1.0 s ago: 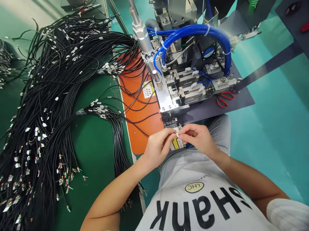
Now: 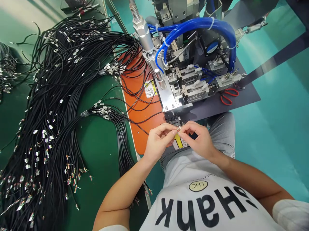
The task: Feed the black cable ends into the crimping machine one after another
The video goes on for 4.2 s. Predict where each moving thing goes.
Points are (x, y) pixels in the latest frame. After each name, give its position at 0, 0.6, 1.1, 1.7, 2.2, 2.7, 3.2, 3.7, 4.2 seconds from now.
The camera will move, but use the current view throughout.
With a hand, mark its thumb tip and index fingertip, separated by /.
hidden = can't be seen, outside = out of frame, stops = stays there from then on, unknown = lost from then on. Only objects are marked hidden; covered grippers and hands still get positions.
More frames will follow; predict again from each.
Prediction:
black cable: (138, 126) (135, 128) (135, 127) (140, 125) (141, 125) (142, 125) (142, 125) stops
left hand: (178, 132)/(178, 132) (174, 132)/(173, 132) (177, 132)/(176, 135) (175, 127)/(176, 126) (170, 121)/(174, 119) (170, 121)/(174, 119) (168, 122)/(176, 118) stops
right hand: (180, 132)/(181, 136) (176, 134)/(177, 138) (180, 130)/(178, 131) (182, 120)/(184, 122) (179, 114)/(182, 117) stops

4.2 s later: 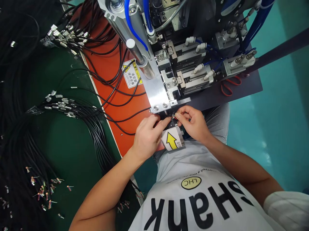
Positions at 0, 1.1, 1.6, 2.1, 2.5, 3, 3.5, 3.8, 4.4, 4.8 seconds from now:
left hand: (161, 126)/(170, 118) (161, 126)/(171, 118) (161, 126)/(170, 118) (161, 126)/(171, 119) (161, 126)/(170, 119) (161, 126)/(169, 119) (162, 127)/(169, 119) (164, 129)/(170, 118) (166, 130)/(170, 119) (162, 127)/(170, 119)
right hand: (175, 114)/(177, 117) (175, 114)/(177, 116) (175, 114)/(177, 116) (175, 115)/(177, 117) (175, 115)/(176, 117) (175, 115)/(177, 117) (175, 115)/(177, 117) (176, 114)/(177, 117) (178, 120)/(177, 123) (178, 117)/(178, 119)

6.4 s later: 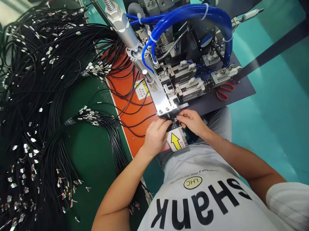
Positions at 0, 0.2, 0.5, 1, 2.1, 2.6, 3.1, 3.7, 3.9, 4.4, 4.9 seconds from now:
black cable: (133, 133) (133, 132) (134, 134) (135, 134) (138, 125) (138, 116) stops
black cable: hidden hidden hidden hidden hidden hidden hidden (112, 132) (121, 148) (123, 149) (124, 141)
left hand: (166, 127)/(172, 122) (167, 128)/(171, 122) (165, 131)/(172, 124) (160, 138)/(166, 130) (153, 142)/(159, 130) (138, 156)/(141, 155) (112, 142)/(118, 138) (114, 132)/(114, 131) (121, 143)/(120, 145) (118, 160)/(123, 157) (158, 144)/(158, 141)
right hand: (176, 116)/(180, 120) (176, 117)/(179, 121) (180, 117)/(180, 122) (185, 124)/(180, 118) (188, 122)/(186, 123) outside unknown

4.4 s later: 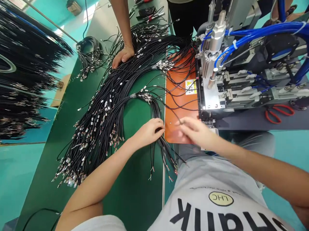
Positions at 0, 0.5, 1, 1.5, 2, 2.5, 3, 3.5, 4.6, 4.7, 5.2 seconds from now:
black cable: (178, 119) (175, 116) (184, 110) (184, 112) (182, 114) (184, 111) stops
left hand: (165, 128)/(167, 129) (198, 130)/(197, 129) (215, 126)/(217, 126) (213, 126)/(214, 125) (211, 127)/(210, 127) (219, 122)/(216, 123) (216, 120)/(214, 121) (214, 119)/(213, 120) (216, 123)/(213, 120) stops
right hand: (179, 128)/(176, 126) (216, 141)/(215, 122) (226, 122)/(222, 121) (219, 124)/(219, 125) (219, 124)/(219, 126) (218, 124)/(218, 127) (217, 124)/(217, 127) (216, 125)/(216, 127) stops

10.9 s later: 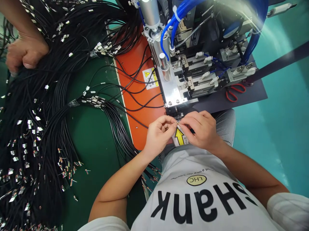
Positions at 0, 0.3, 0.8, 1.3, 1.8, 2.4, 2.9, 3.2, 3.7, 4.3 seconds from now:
black cable: (137, 121) (137, 121) (138, 120) (137, 120) (139, 118) (143, 113) stops
left hand: (180, 124)/(177, 125) (181, 125)/(178, 126) (179, 125)/(177, 127) (179, 125)/(177, 128) (180, 133)/(183, 132) (173, 118)/(180, 115) (173, 118)/(180, 114) (174, 119)/(180, 114) stops
right hand: (182, 125)/(181, 125) (182, 123)/(182, 125) (185, 121)/(181, 122) (180, 124)/(181, 127) (185, 128)/(187, 131) (183, 111)/(185, 114) stops

